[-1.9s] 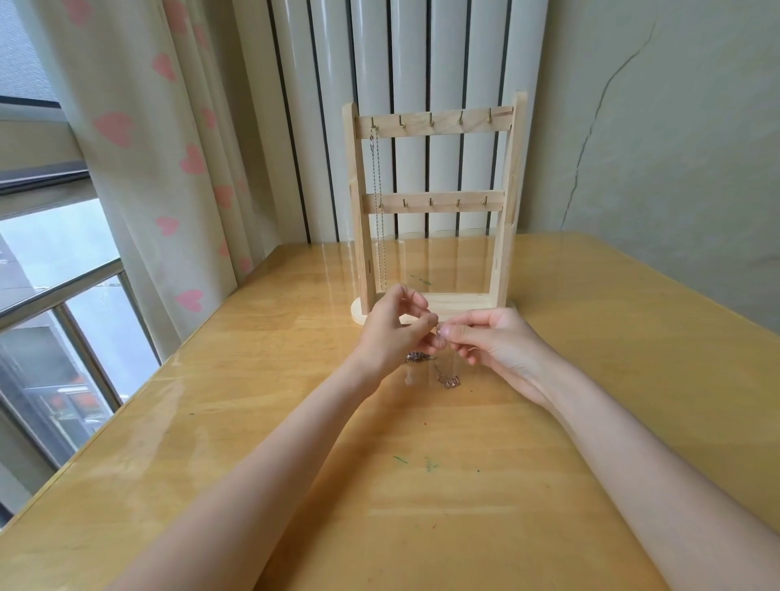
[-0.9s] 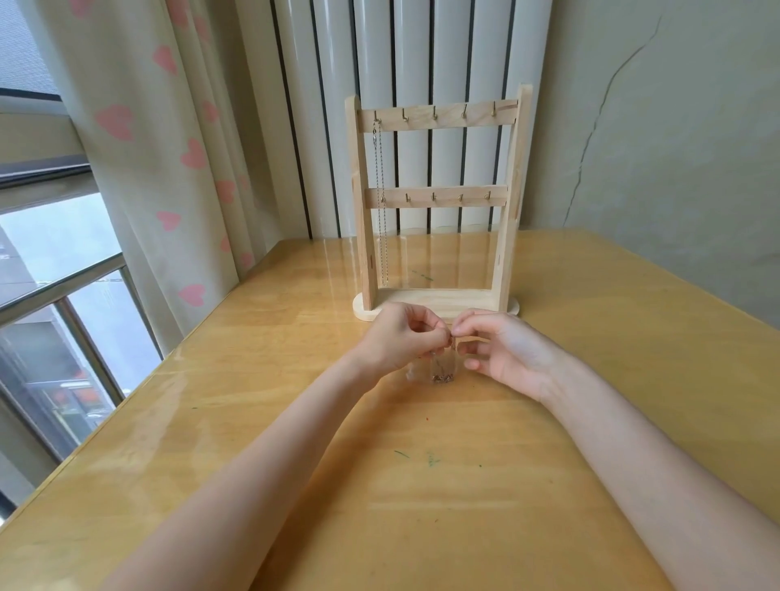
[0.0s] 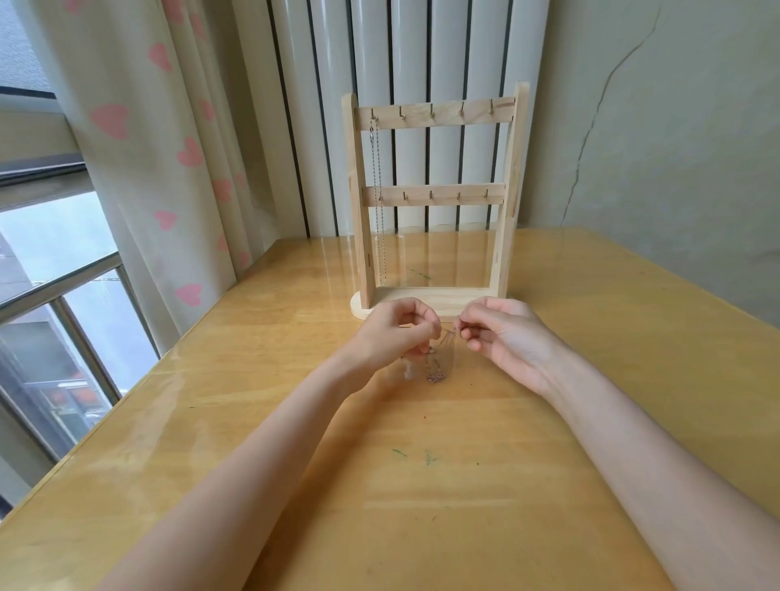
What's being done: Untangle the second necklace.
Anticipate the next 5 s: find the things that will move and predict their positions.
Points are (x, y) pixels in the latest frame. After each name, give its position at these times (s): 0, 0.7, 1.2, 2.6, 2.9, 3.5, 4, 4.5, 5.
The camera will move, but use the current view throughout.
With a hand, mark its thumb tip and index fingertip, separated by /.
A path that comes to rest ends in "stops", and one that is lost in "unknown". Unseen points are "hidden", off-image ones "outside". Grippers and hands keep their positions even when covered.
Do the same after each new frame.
thin rose-gold necklace with letter pendant: (440, 356) (434, 349) (437, 356) (437, 356) (437, 356) (443, 345) (437, 342) (439, 322) (436, 320)
left hand: (433, 329)/(438, 328) (442, 319)/(439, 330) (443, 338)/(441, 344) (431, 327)/(428, 328) (438, 335)/(431, 330) (441, 318)/(438, 330) (437, 309)/(438, 316) (431, 301)/(429, 308) (420, 302)/(419, 305)
right hand: (455, 320)/(460, 317) (439, 319)/(433, 317) (442, 326)/(450, 305) (437, 325)/(436, 339) (443, 330)/(442, 337) (450, 308)/(460, 326) (440, 322)/(438, 334) (451, 310)/(449, 311) (449, 317)/(454, 312)

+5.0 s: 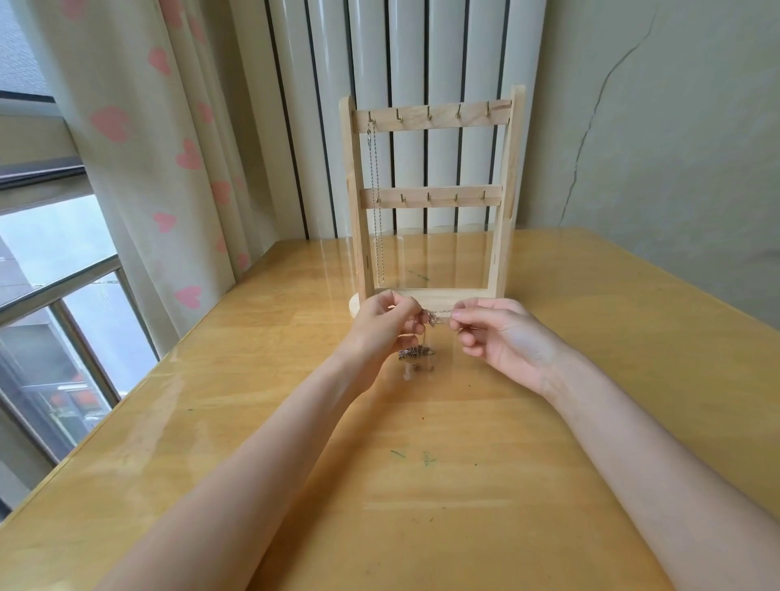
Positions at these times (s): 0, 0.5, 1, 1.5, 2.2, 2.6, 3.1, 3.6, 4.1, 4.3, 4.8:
thin rose-gold necklace with letter pendant: (434, 322) (454, 336) (443, 331) (459, 340) (440, 327) (441, 326) (446, 318) (450, 323) (451, 322) (448, 333) (447, 339)
left hand: (418, 304)/(417, 307) (443, 345)/(447, 344) (428, 317)/(428, 321) (457, 328)/(455, 338) (428, 306)/(428, 316) (440, 316)/(431, 323) (444, 308)/(438, 319) (458, 341)/(451, 336) (439, 310)/(435, 316) (429, 300)/(427, 310) (432, 306)/(429, 316)
right hand: (447, 318)/(452, 313) (452, 315)/(457, 317) (449, 321)/(452, 319) (444, 306)/(453, 309) (443, 316)/(449, 318) (453, 311)/(458, 312) (458, 299)/(463, 298) (464, 293)/(469, 291) (459, 293)/(464, 288) (439, 316)/(441, 305) (432, 318)/(430, 326)

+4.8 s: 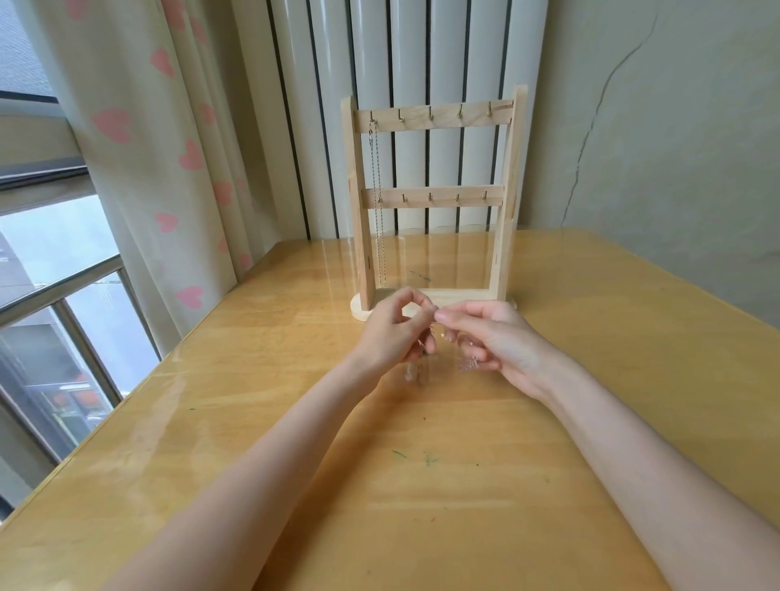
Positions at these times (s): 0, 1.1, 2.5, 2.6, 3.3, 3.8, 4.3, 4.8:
left hand: (434, 306)/(430, 316) (423, 302)/(427, 322) (443, 314)/(439, 332) (448, 317)/(444, 332) (426, 307)/(426, 312) (420, 314)/(418, 317) (424, 309)/(424, 312) (432, 317)/(435, 324)
right hand: (433, 318)/(431, 326) (436, 338)/(442, 333) (449, 326)/(449, 328) (448, 323)/(442, 326) (441, 322)/(440, 330) (442, 344)/(446, 347) (445, 336)/(447, 335) (453, 315)/(454, 319)

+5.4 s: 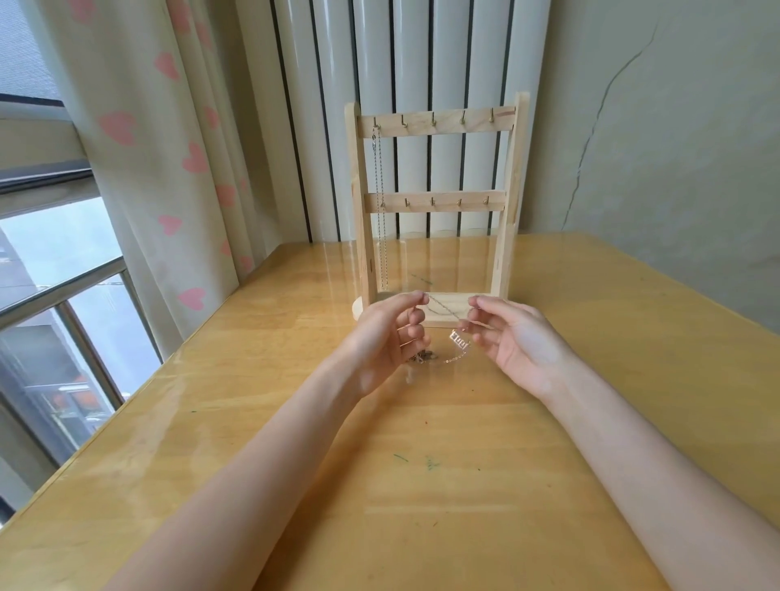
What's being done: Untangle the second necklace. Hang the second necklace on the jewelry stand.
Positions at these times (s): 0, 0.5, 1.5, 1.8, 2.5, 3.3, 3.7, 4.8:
thin rose-gold necklace with letter pendant: (456, 334) (441, 307) (436, 315) (449, 353) (443, 243) (392, 197) (401, 217) (407, 229)
left hand: (425, 294)/(429, 300) (408, 284)/(414, 288) (406, 238)/(426, 242) (443, 279)/(443, 302) (440, 157)/(443, 178) (381, 110)/(394, 137) (386, 137)/(394, 161) (391, 244)/(397, 256)
right hand: (471, 302)/(467, 303) (466, 306)/(464, 306) (465, 343)/(453, 346) (454, 270)/(430, 268) (456, 152)/(454, 159) (406, 85)/(405, 97) (414, 108)/(408, 115) (414, 272)/(414, 278)

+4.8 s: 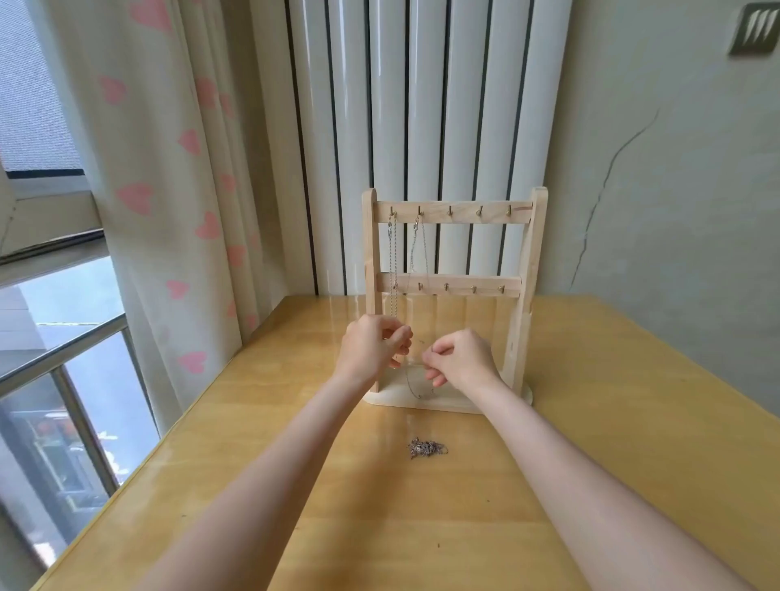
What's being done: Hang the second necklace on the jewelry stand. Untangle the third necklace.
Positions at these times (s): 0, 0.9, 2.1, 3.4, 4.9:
dark silver chain necklace: (427, 448) (427, 448) (440, 446) (457, 441) (443, 447)
left hand: (403, 326)/(407, 337) (399, 363)/(401, 372) (445, 417)/(449, 428) (450, 438)/(455, 431) (446, 427)/(441, 437)
right hand: (425, 354)/(425, 362) (410, 390)/(406, 397) (446, 433)/(445, 441) (459, 421)/(452, 439) (451, 438)/(450, 458)

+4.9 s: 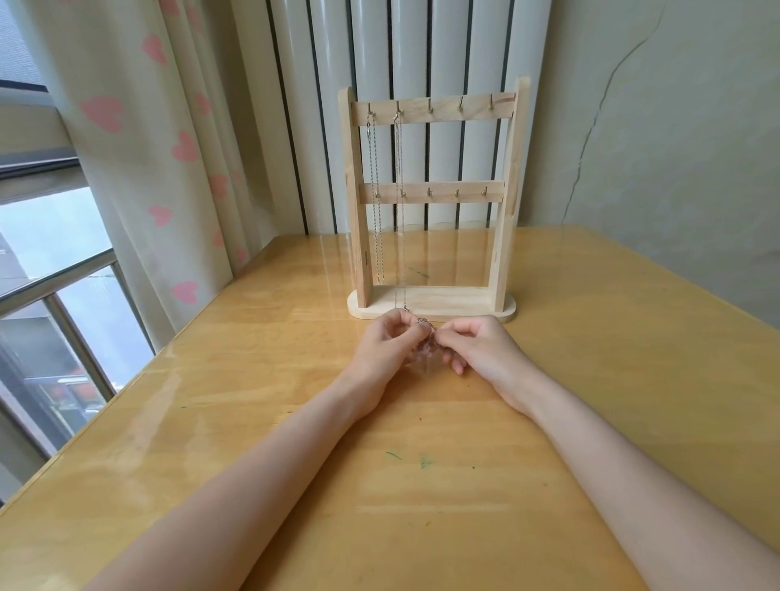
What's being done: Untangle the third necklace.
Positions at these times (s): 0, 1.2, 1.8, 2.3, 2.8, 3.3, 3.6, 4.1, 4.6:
dark silver chain necklace: (427, 342) (434, 332) (438, 340) (428, 343) (426, 350) (442, 339) (432, 346) (441, 339) (435, 340)
left hand: (429, 324)/(424, 331) (437, 325)/(431, 327) (439, 337)/(440, 337) (432, 324)/(430, 328) (434, 329)/(432, 328) (441, 343)/(442, 339) (433, 332)/(433, 329) (436, 339)/(434, 334) (430, 329)/(427, 327)
right hand: (434, 334)/(432, 349) (449, 308)/(446, 311) (446, 327)/(439, 335) (446, 321)/(442, 340) (435, 339)/(433, 337) (453, 322)/(461, 323) (441, 336)/(440, 328) (459, 308)/(456, 312) (442, 319)/(441, 320)

